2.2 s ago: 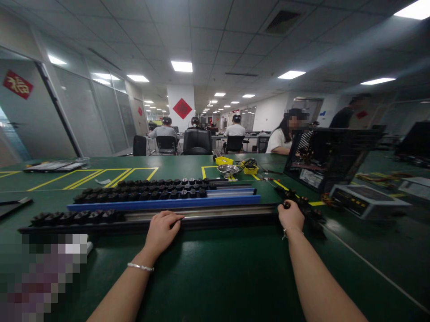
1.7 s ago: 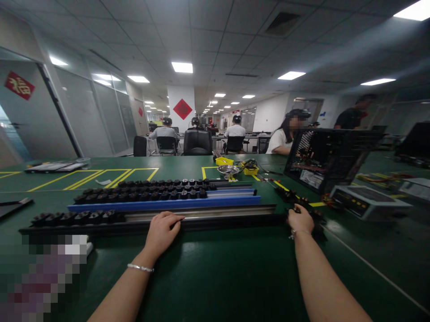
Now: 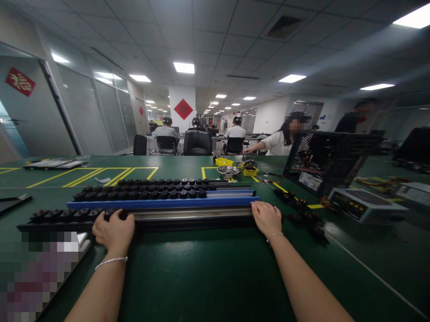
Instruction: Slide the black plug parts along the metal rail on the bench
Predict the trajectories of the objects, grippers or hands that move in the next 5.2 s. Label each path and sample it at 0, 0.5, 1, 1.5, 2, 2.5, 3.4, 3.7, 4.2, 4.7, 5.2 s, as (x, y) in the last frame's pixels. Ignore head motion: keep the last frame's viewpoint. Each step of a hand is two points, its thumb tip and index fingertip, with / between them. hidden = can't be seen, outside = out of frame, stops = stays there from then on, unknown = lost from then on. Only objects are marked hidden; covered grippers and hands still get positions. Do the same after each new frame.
black plug part: (122, 215) (124, 215) (124, 214) (124, 213) (126, 213) (128, 214) (132, 213) (134, 213) (135, 213) (137, 213) (138, 213)
left hand: (130, 212)/(122, 210) (132, 213)/(126, 211) (129, 211)/(124, 205) (130, 212)/(118, 209) (133, 212)/(123, 214) (136, 211)/(126, 213) (139, 212)/(131, 212) (140, 212)/(131, 212) (141, 212)/(132, 212) (143, 212)/(137, 214) (144, 212)/(137, 213)

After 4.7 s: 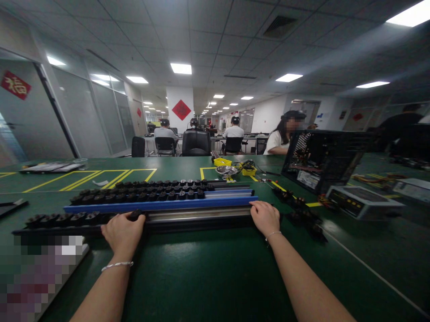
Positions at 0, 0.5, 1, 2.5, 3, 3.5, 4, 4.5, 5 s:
black plug part: (134, 216) (136, 216) (137, 215) (139, 214) (142, 215) (144, 214) (145, 215) stops
left hand: (141, 215)/(135, 216) (142, 214)/(135, 216) (143, 214)/(135, 216) (144, 215)/(136, 215) (147, 215)/(139, 215) (148, 214)/(141, 215) (149, 214)/(142, 215) (151, 214)/(144, 215) (153, 214)/(146, 216)

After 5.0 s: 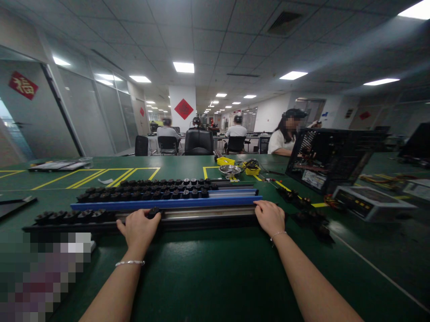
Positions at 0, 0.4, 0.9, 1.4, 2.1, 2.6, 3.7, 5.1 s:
black plug part: (153, 213) (154, 213) (156, 212) (157, 212) (158, 212) (159, 212) (163, 211) (166, 212)
left hand: (158, 213)/(150, 214) (159, 213)/(152, 214) (160, 212)/(153, 214) (160, 212)/(154, 214) (161, 212)/(155, 214) (161, 213)/(156, 214) (164, 212)/(158, 212) (167, 213)/(161, 212)

